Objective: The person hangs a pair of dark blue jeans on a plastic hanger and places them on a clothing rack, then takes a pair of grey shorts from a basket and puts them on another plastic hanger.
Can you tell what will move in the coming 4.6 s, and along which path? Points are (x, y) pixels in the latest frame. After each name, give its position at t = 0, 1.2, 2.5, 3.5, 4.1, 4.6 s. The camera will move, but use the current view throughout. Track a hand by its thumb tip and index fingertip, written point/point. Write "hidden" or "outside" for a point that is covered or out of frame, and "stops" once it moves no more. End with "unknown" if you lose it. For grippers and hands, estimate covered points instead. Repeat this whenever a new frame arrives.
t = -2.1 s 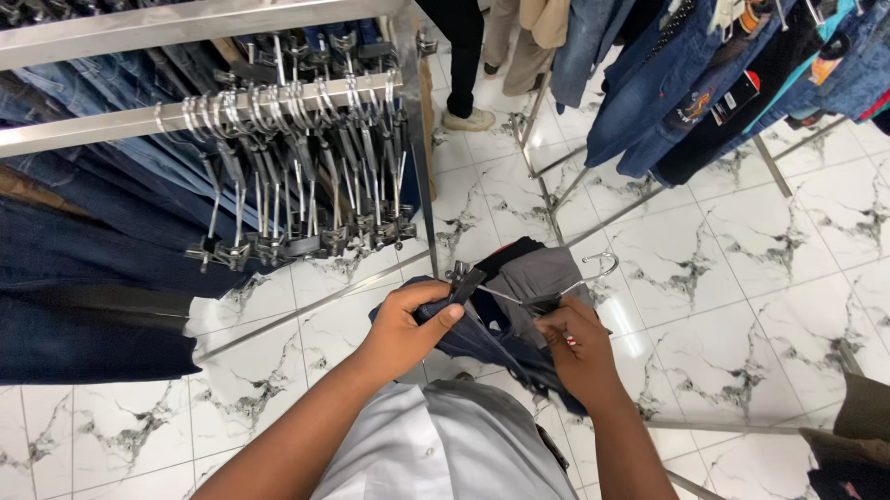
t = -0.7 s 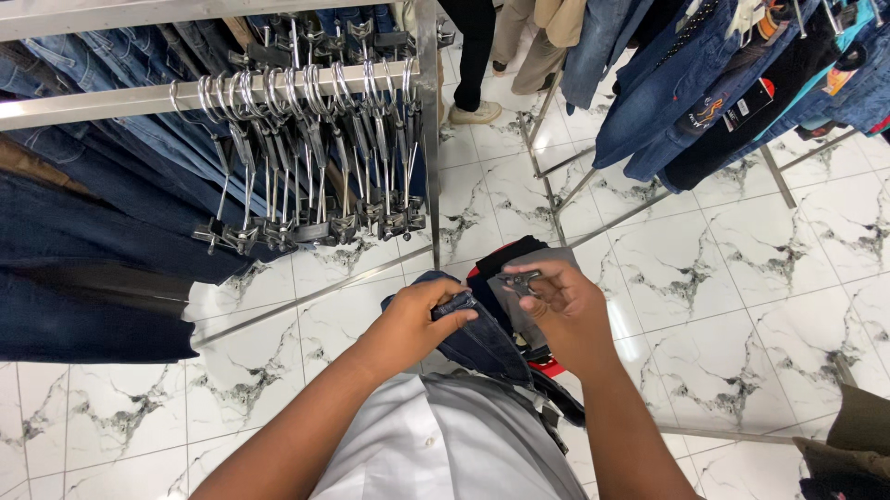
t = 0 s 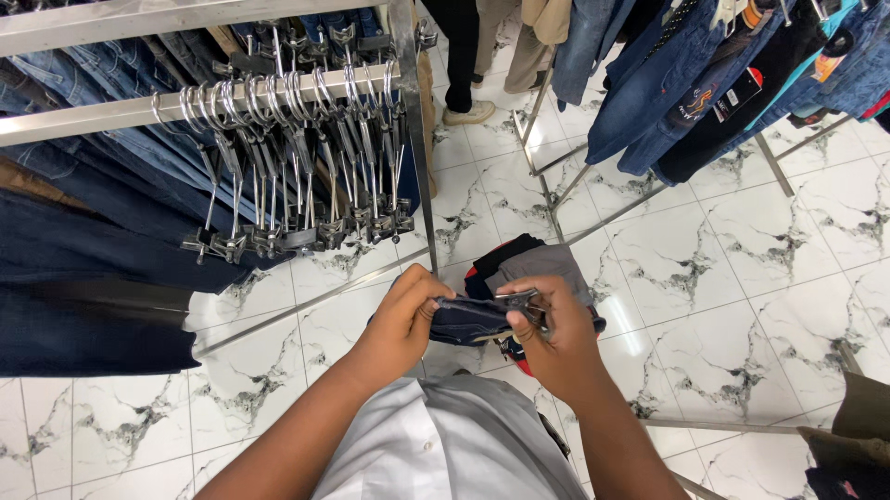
dark blue jeans: (470, 321) (464, 349) (464, 349) (463, 345) (452, 347) (445, 346)
black and metal clip hanger: (521, 308) (558, 322) (537, 324) (556, 325) (557, 325) (550, 321)
left hand: (436, 293)/(455, 299) (469, 331)/(466, 320) (459, 306)/(467, 306) (481, 315)/(468, 319) (456, 314)/(456, 332) (453, 312)/(463, 300)
right hand: (510, 305)/(512, 290) (487, 327)/(491, 335) (477, 315)/(478, 315) (485, 313)/(486, 317) (474, 318)/(475, 324) (470, 318)/(474, 322)

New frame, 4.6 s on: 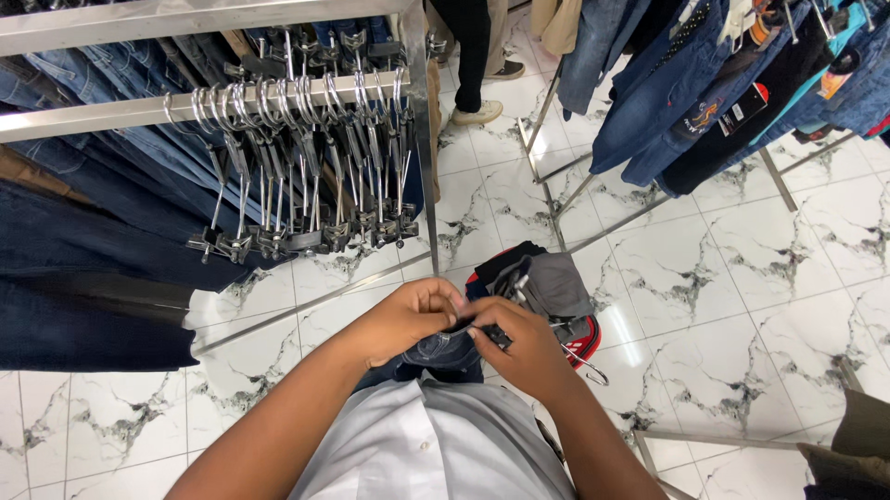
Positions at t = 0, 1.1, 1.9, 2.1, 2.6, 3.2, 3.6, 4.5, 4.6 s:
dark blue jeans: (445, 353) (472, 340) (474, 342) (474, 344) (474, 346) (477, 349) (470, 353) (404, 357) (403, 346)
black and metal clip hanger: (551, 331) (535, 343) (520, 337) (516, 347) (503, 336) (508, 316) (505, 319) (459, 369) (448, 356)
left hand: (454, 319)/(465, 307) (464, 316)/(480, 309) (477, 320)/(488, 300) (469, 313)/(481, 290) (471, 318)/(481, 294) (465, 333)/(470, 326) (456, 321)/(461, 327) (322, 376)/(333, 351) (300, 358)/(308, 335)
right hand: (471, 326)/(475, 330) (485, 314)/(488, 316) (489, 312)/(492, 304) (489, 320)/(488, 288) (491, 322)/(492, 290) (490, 332)/(494, 313) (488, 333)/(488, 279) (502, 247)/(492, 237) (526, 256)/(528, 250)

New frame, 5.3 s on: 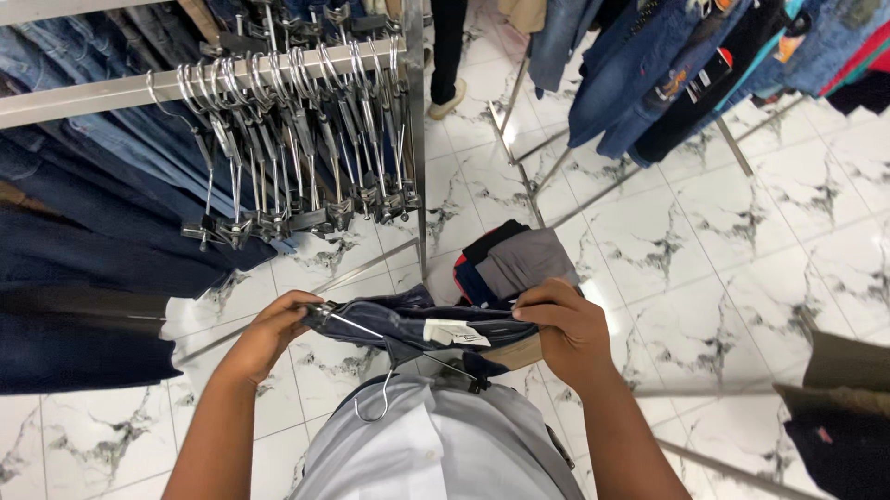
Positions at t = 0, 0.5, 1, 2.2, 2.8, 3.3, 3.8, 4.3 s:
dark blue jeans: (414, 331) (380, 395) (362, 411) (324, 399) (327, 395) (311, 419) (304, 414) (305, 400)
black and metal clip hanger: (399, 350) (329, 386) (298, 413) (326, 369) (292, 381) (281, 392) (282, 392) (279, 375)
left hand: (306, 308)/(320, 296) (370, 343)/(406, 323) (375, 410)/(407, 411) (361, 341)/(375, 336) (368, 356)/(386, 343) (355, 365)/(380, 349) (364, 369)/(382, 351) (377, 354)/(372, 367)
right hand: (535, 301)/(509, 317) (452, 377)/(420, 395) (413, 423)/(384, 434) (401, 396)/(424, 391) (387, 378)/(387, 374) (357, 407)/(337, 388) (360, 414)/(342, 398) (340, 422)/(334, 401)

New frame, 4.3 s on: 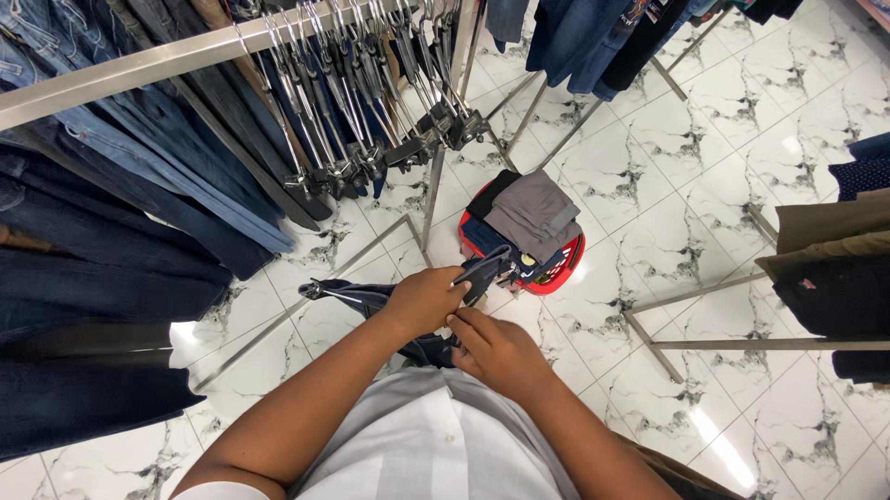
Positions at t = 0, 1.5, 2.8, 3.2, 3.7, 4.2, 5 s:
dark blue jeans: (414, 333) (427, 347) (432, 333) (449, 328) (465, 326) (442, 342) (430, 300)
black and metal clip hanger: (389, 312) (407, 350) (410, 332) (381, 313) (422, 307) (422, 324) (426, 253)
left hand: (465, 280)/(459, 295) (464, 296)/(468, 299) (476, 298)/(486, 301) (405, 263)/(418, 270) (370, 349)/(380, 291) (273, 273)/(315, 267) (281, 229)/(297, 231)
right hand: (457, 339)/(449, 321) (467, 325)/(470, 294) (510, 286)/(537, 225) (522, 297)/(518, 290) (574, 301)/(569, 298) (579, 304)/(577, 304) (600, 273)/(603, 269)

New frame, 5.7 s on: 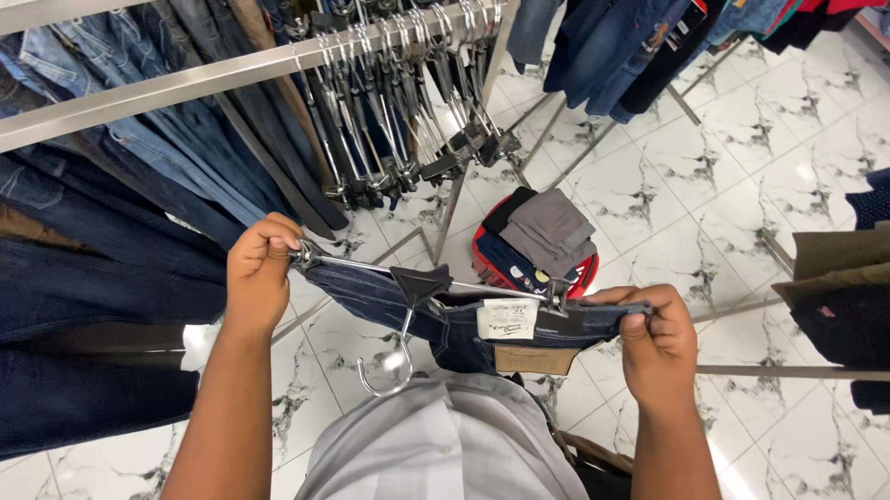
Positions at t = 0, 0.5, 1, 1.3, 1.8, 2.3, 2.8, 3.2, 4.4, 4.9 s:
dark blue jeans: (459, 322) (483, 355) (542, 341) (532, 345) (530, 343) (533, 336) (531, 339) (531, 341) (526, 350) (526, 349)
black and metal clip hanger: (420, 285) (414, 344) (435, 319) (440, 351) (434, 358) (436, 358) (438, 349) (438, 351) (441, 355) (446, 351)
left hand: (281, 230)/(297, 250) (367, 280)/(377, 274) (517, 327)/(546, 309) (508, 325)/(527, 340) (510, 342)/(534, 334) (501, 363)/(530, 341) (513, 348)/(529, 324) (508, 358)/(513, 329) (521, 341)/(520, 322) (538, 334)/(535, 311)
right hand: (633, 313)/(627, 312) (595, 327)/(590, 327) (609, 335)/(588, 337) (596, 338)/(580, 350) (586, 323)/(572, 329) (541, 351)/(546, 311) (544, 325)/(545, 329) (545, 330)/(545, 335) (542, 336)/(543, 339) (542, 336)/(541, 342)

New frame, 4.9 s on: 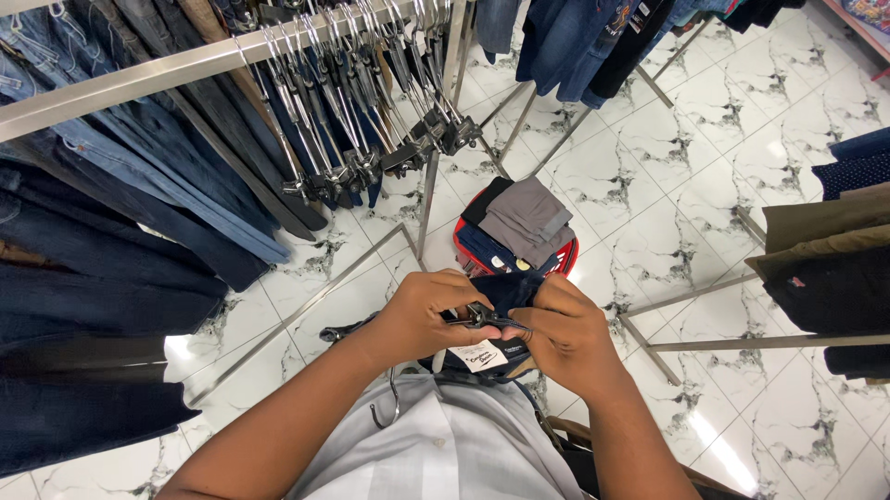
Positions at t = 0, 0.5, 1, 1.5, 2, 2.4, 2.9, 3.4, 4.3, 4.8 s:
dark blue jeans: (489, 333) (475, 337) (472, 338) (433, 313) (433, 315) (428, 326) (427, 349) (453, 356) (474, 348) (458, 350)
black and metal clip hanger: (410, 340) (410, 329) (435, 299) (437, 292) (411, 293) (411, 292) (375, 325) (389, 318) (393, 344) (409, 315)
left hand: (500, 317)/(498, 296) (463, 338)/(477, 259) (379, 311)/(375, 283) (304, 240)/(319, 244) (245, 238)/(270, 239) (245, 235)/(265, 240) (299, 270)/(314, 261) (462, 358)/(476, 312) (476, 357)/(480, 342) (344, 341)/(357, 287)
right hand: (504, 319)/(504, 326) (506, 322)/(512, 321) (551, 312)/(558, 307) (581, 323)/(579, 329) (565, 327)/(565, 332) (569, 328)/(571, 332) (531, 333)/(516, 336) (526, 337)/(509, 342) (533, 334)/(505, 342) (551, 317)/(544, 329)

